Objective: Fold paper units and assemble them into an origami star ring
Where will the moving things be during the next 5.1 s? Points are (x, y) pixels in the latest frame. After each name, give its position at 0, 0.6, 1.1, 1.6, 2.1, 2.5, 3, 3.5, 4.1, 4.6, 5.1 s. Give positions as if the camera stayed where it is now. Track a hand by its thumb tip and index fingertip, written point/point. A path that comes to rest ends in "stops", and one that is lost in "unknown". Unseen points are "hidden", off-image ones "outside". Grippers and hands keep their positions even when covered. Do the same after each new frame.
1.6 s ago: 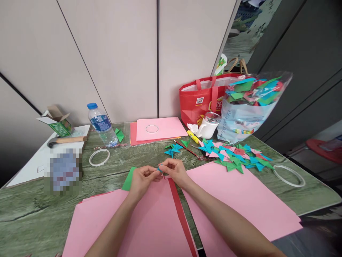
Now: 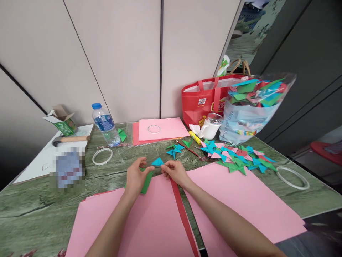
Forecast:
blue folded paper unit: (158, 162) (179, 144) stops
green paper square: (140, 181) (144, 171) (144, 177) (139, 159) (135, 152) (135, 153) (139, 155) (139, 155) (152, 158) (159, 164) (159, 166)
green paper square: hidden hidden (150, 171) (150, 163) (151, 160) (151, 158) (148, 155) stops
left hand: (154, 166)/(149, 161) (152, 171)/(144, 154) (144, 159)/(136, 150) (133, 159)/(133, 151) (127, 160)/(122, 152) (128, 160)/(124, 153) (132, 161)/(127, 153) (132, 162)/(128, 154) (147, 162)/(140, 153) (157, 167)/(151, 153) (157, 168)/(156, 164)
right hand: (160, 166)/(163, 171) (176, 149)/(178, 144) (153, 191)/(151, 184) (162, 170)/(153, 164) (169, 168)/(159, 169) (165, 172)/(153, 166) (162, 170)/(155, 170) (165, 170)/(154, 168) (164, 162)/(165, 159) (162, 166)/(164, 152) (160, 168)/(162, 162)

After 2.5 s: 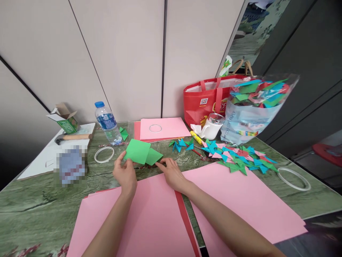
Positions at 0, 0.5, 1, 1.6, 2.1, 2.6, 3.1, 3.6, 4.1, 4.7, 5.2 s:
green paper square: (137, 151) (141, 153) (141, 153) (154, 156) (161, 162) (161, 164) (158, 166) (161, 162) stops
left hand: (130, 158)/(125, 151) (133, 159)/(129, 152) (134, 160)/(129, 153) (148, 161)/(141, 152) (158, 165)/(152, 152) (158, 166)/(158, 163) (156, 162)/(155, 164) (160, 166)/(158, 156) (158, 165)/(157, 159) stops
right hand: (166, 171)/(154, 164) (163, 169)/(155, 169) (166, 169)/(155, 167) (165, 161)/(166, 158) (163, 165)/(165, 151) (162, 166)/(163, 161) (158, 174)/(159, 166) (163, 163)/(164, 163) (162, 164)/(163, 164) stops

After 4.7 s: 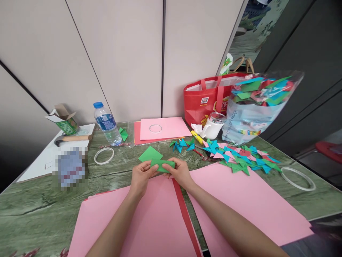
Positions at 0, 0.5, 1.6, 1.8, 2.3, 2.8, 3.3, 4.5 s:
left hand: (159, 166)/(158, 162) (159, 166)/(158, 162) (159, 166)/(156, 164) (160, 166)/(157, 164) (160, 167)/(158, 161) (162, 168)/(157, 152) (162, 169)/(163, 163) (160, 168)/(159, 160)

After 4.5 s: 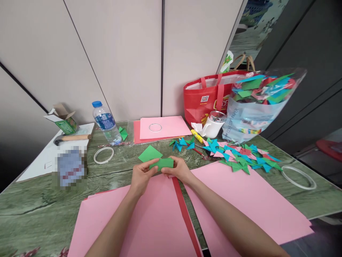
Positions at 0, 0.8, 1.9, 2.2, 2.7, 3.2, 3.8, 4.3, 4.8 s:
green paper square: (162, 164) (161, 165) (162, 161) (160, 161) (156, 156) (160, 164) (160, 165) (158, 166) (156, 164)
left hand: (160, 167)/(159, 159) (162, 169)/(160, 159) (158, 164)/(149, 148) (157, 164)/(147, 149) (152, 161)/(142, 147) (155, 162)/(153, 153) (158, 166)/(150, 150) (153, 162)/(150, 153) (156, 164)/(154, 155)
right hand: (162, 170)/(164, 165) (161, 171)/(163, 165) (164, 167)/(166, 160) (165, 165)/(166, 160) (168, 159)/(171, 156) (167, 158)/(162, 162) (165, 160)/(163, 162) (168, 162)/(164, 161) (163, 171)/(162, 169)

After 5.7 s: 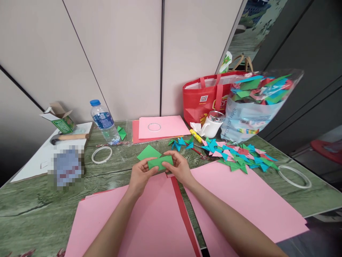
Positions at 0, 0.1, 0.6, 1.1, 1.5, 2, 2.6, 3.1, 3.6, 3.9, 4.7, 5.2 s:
right hand: (163, 163)/(165, 156) (163, 163)/(164, 157) (163, 163)/(165, 157) (163, 164)/(166, 158) (163, 165)/(161, 161) (163, 164)/(161, 160) (163, 164)/(163, 161) (161, 171)/(165, 162) (164, 167)/(167, 157) (165, 165)/(166, 156) (162, 166)/(161, 165) (163, 167)/(161, 163)

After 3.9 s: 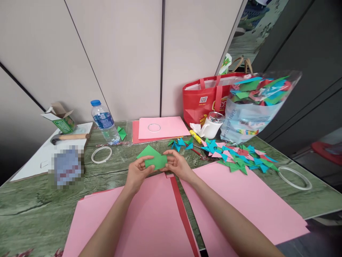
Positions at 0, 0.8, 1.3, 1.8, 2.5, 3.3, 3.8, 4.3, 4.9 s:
green paper square: (156, 162) (159, 165) (159, 165) (167, 155) (151, 164) (151, 164) (152, 159) (157, 159) (162, 157)
left hand: (157, 166)/(154, 158) (161, 171)/(159, 159) (158, 172)/(158, 158) (154, 161)/(150, 154) (154, 160)/(146, 152) (153, 159)/(146, 151) (154, 159)/(146, 150) (154, 160)/(149, 148) (157, 165)/(157, 154)
right hand: (164, 165)/(165, 156) (162, 166)/(160, 165) (162, 167)/(160, 163) (168, 158)/(169, 148) unknown

